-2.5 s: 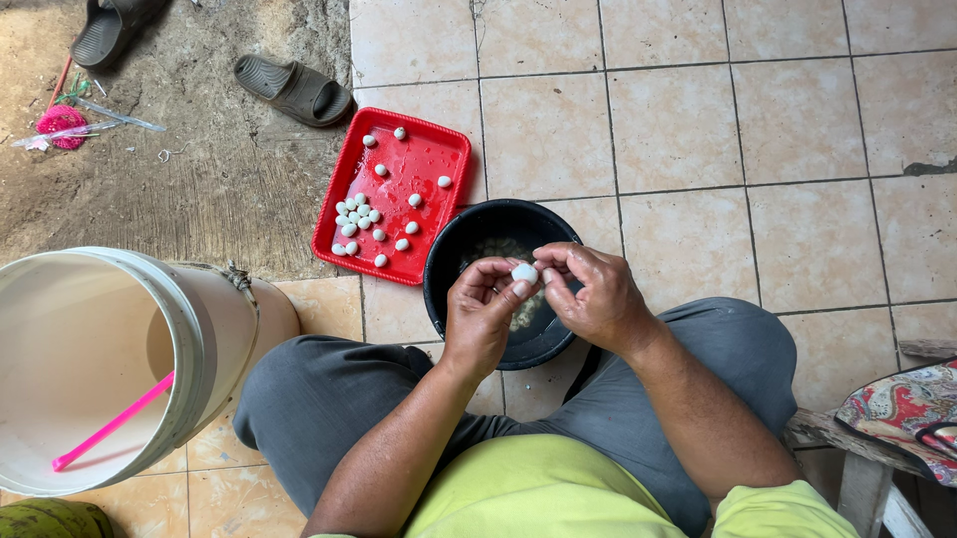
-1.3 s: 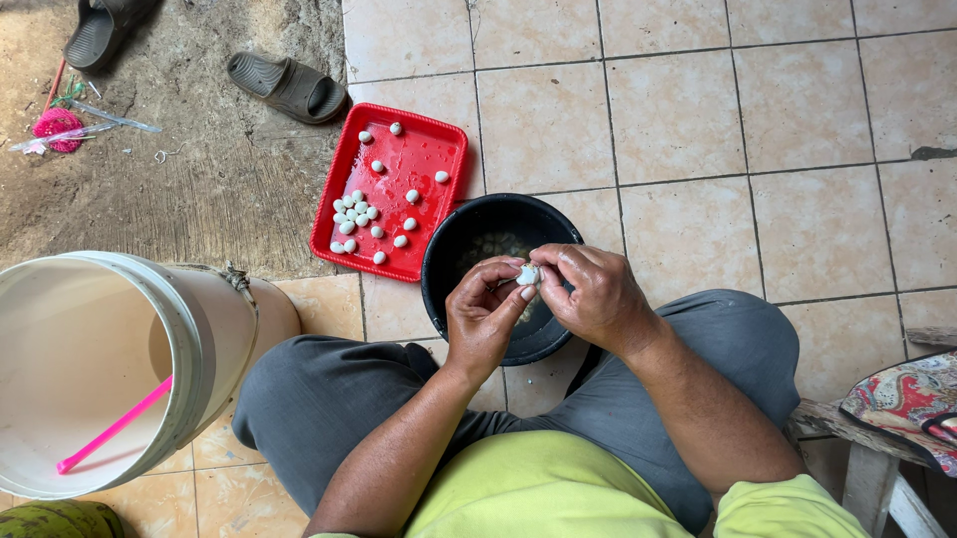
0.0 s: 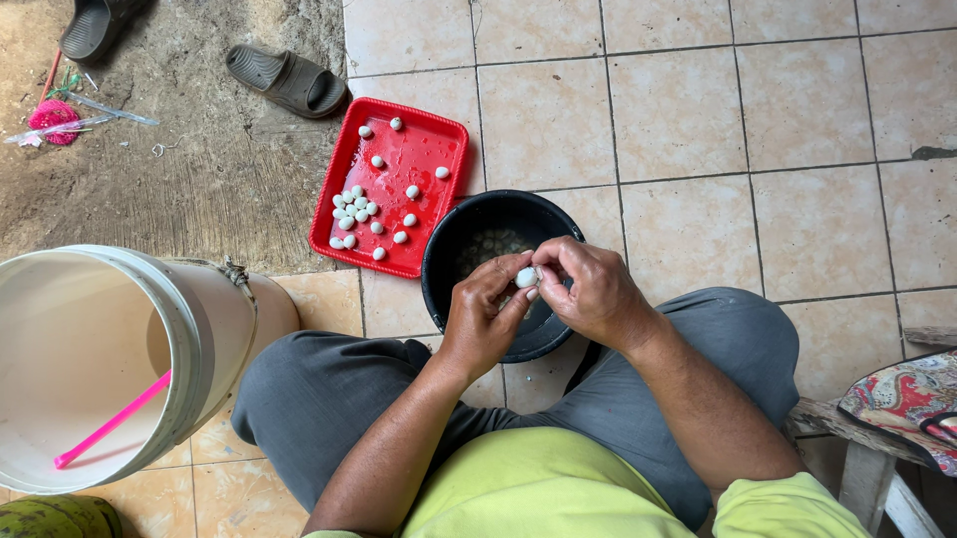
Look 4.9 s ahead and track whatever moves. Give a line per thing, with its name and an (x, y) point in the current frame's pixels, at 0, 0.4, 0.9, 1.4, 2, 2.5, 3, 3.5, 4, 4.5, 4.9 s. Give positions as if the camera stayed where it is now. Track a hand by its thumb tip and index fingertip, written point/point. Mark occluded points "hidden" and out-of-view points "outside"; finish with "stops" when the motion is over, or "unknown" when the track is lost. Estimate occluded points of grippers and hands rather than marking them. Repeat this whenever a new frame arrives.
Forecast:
small white quail egg: (526, 278) (535, 265) (515, 271) (515, 263) hidden hidden hidden (401, 206) stops
small white quail egg: (396, 123) (396, 123) (396, 123) (396, 123) (396, 123) (396, 123) (396, 123) (396, 123) (396, 123) (409, 131) (418, 137)
piece of pale eggshell: hidden hidden (532, 267) (544, 250) (512, 315) hidden hidden hidden hidden hidden hidden
speckled unpeeled quail egg: hidden hidden hidden hidden hidden hidden hidden hidden (490, 324) (496, 361) (496, 330)
left hand: (536, 292)/(533, 256) (537, 294)/(522, 241) (518, 275)/(519, 262) (506, 262)/(517, 244) (377, 201)/(375, 204) (367, 212)/(369, 215) (400, 173)/(395, 165) (507, 220)/(504, 206) (395, 160)/(382, 149) (411, 138)/(404, 133) (424, 135)/(419, 131)
right hand: (541, 270)/(542, 258) (547, 255)/(554, 242) (540, 263)/(542, 254) (571, 240)/(560, 243) (522, 301)/(513, 296) (515, 266)/(511, 265) (517, 284)/(521, 277) (532, 296)/(525, 285) (489, 334)/(486, 310) (494, 370)/(489, 352) (514, 348)/(502, 336)

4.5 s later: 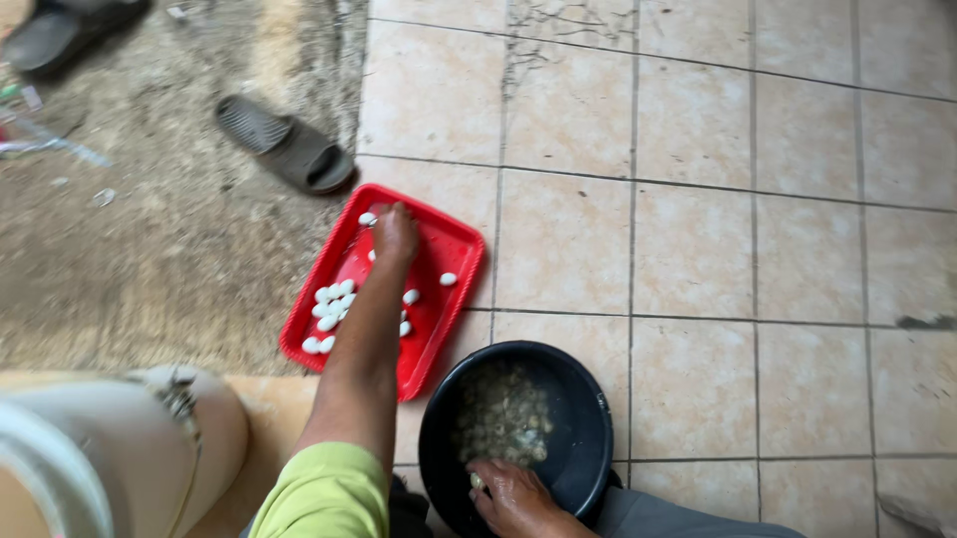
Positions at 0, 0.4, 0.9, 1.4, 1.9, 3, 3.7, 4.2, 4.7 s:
small white quail egg: (416, 215) (425, 220) (496, 245) (516, 411) (522, 402) hidden (365, 259) stops
speckled unpeeled quail egg: (477, 481) (484, 451) (495, 410) (528, 414) (575, 421) hidden hidden hidden hidden
left hand: (414, 211)/(408, 204) (431, 213)/(425, 208) (504, 253)/(508, 226) (514, 414)/(516, 384) (525, 415)/(531, 385) (424, 260)/(410, 242) (510, 386)/(515, 362) (531, 429)/(528, 405) (563, 434)/(559, 411)
right hand: (474, 494)/(470, 467) (497, 463)/(484, 444) (495, 415)/(515, 411) (539, 429)/(538, 419) (550, 408)/(547, 393) (516, 394)/(509, 390) (516, 418)/(515, 404) (485, 422)/(478, 405) (458, 443)/(455, 397)

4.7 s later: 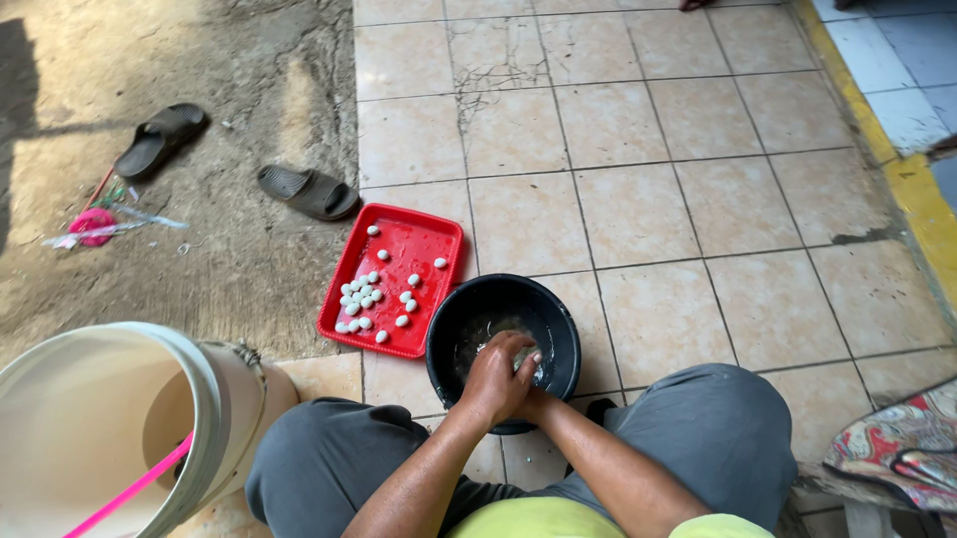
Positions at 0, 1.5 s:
left hand: (535, 355)/(531, 343) (488, 320)/(483, 305)
right hand: (466, 405)/(458, 369) (479, 345)/(474, 334)

